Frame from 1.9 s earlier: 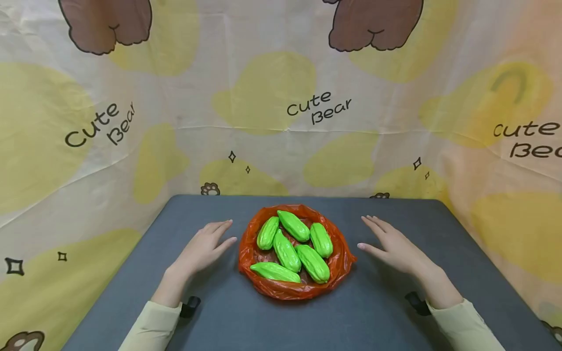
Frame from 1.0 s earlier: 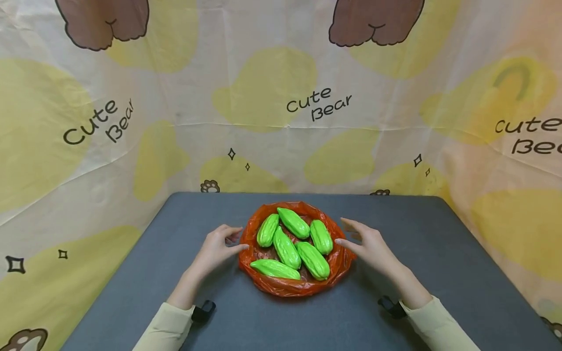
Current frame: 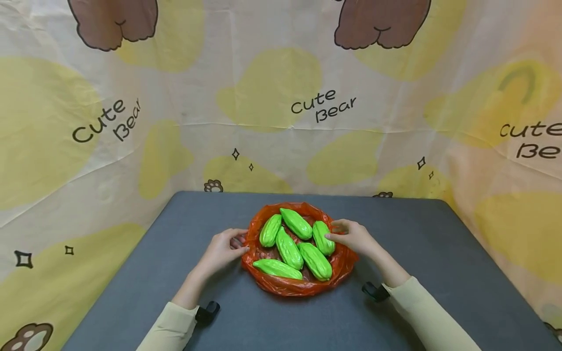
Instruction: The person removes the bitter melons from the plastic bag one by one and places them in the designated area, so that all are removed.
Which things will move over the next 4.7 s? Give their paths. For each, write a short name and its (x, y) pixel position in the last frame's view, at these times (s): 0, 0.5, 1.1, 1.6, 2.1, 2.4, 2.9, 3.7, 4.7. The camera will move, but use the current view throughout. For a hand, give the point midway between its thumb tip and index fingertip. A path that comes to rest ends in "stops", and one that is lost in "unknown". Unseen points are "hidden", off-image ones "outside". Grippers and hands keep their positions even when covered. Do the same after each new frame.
green bitter melon: (323, 238) (323, 238) (324, 238) (323, 239) (325, 236) (329, 234) (338, 230) (353, 226) (370, 225)
right hand: (325, 230) (325, 231) (322, 233) (321, 234) (324, 231) (327, 229) (337, 224) (352, 221) (370, 221)

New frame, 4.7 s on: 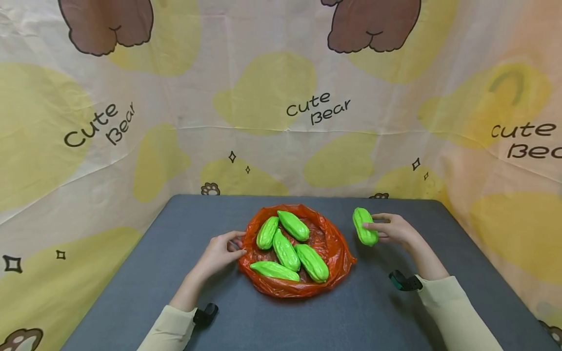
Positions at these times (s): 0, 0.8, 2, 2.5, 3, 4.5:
green bitter melon: (365, 226) (373, 231) (371, 237) stops
right hand: (365, 222) (373, 227) (372, 233) (371, 233) (372, 233) (366, 221)

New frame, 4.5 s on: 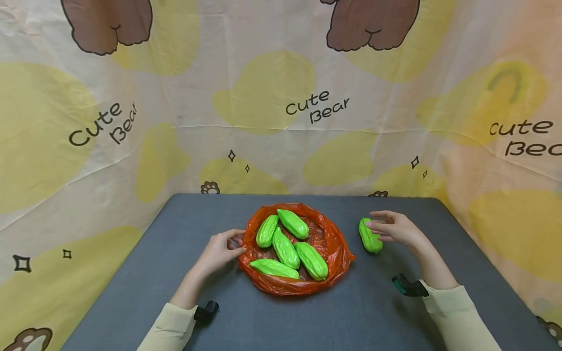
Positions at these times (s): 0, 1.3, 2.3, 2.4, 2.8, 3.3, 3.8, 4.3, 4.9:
green bitter melon: (312, 260) (312, 260) (311, 261) (311, 260) (310, 260) (311, 261) (312, 256) (321, 246) (330, 238)
right hand: (365, 219) (318, 238) (308, 253) (307, 254) (307, 255) (308, 256) (311, 253) (319, 242) (329, 233)

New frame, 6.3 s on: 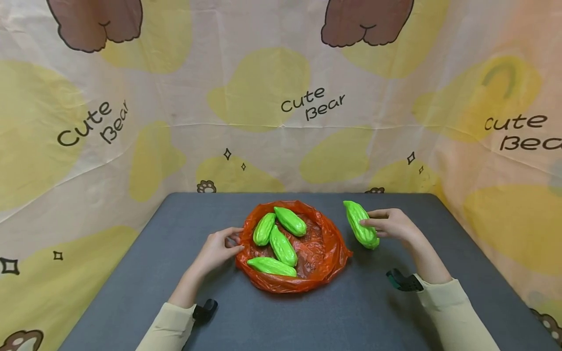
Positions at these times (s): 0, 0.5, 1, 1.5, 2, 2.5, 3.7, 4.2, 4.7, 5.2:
green bitter melon: (362, 224) (372, 222) (383, 224) (391, 226) (395, 229) (392, 230) (385, 232) stops
right hand: (360, 219) (372, 218) (384, 220) (394, 223) (397, 226) (393, 226) (387, 229) (387, 229) (387, 229) (392, 227)

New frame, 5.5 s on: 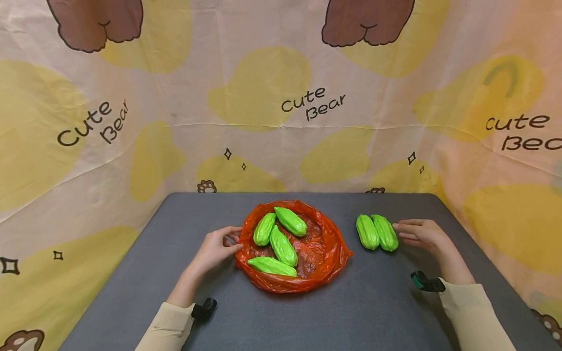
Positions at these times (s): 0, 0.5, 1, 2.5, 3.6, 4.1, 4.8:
right hand: (394, 224) (385, 218) (364, 219) (288, 243) (276, 262) (273, 266) (276, 269)

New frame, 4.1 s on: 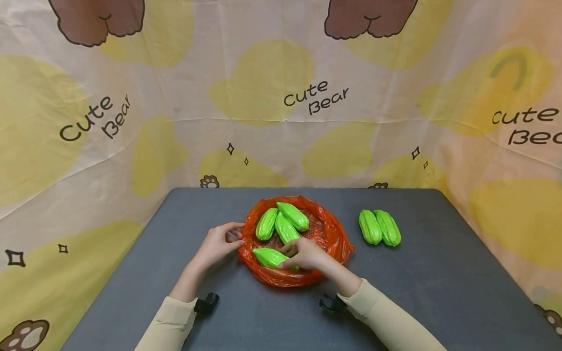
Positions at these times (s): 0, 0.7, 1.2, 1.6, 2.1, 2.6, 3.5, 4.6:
green bitter melon: (275, 258) (276, 259) (281, 257) (287, 253) (299, 243) (313, 234) (341, 223) (378, 216)
right hand: (276, 261) (278, 264) (282, 259) (288, 253) (299, 243) (314, 233) (343, 223) (380, 217)

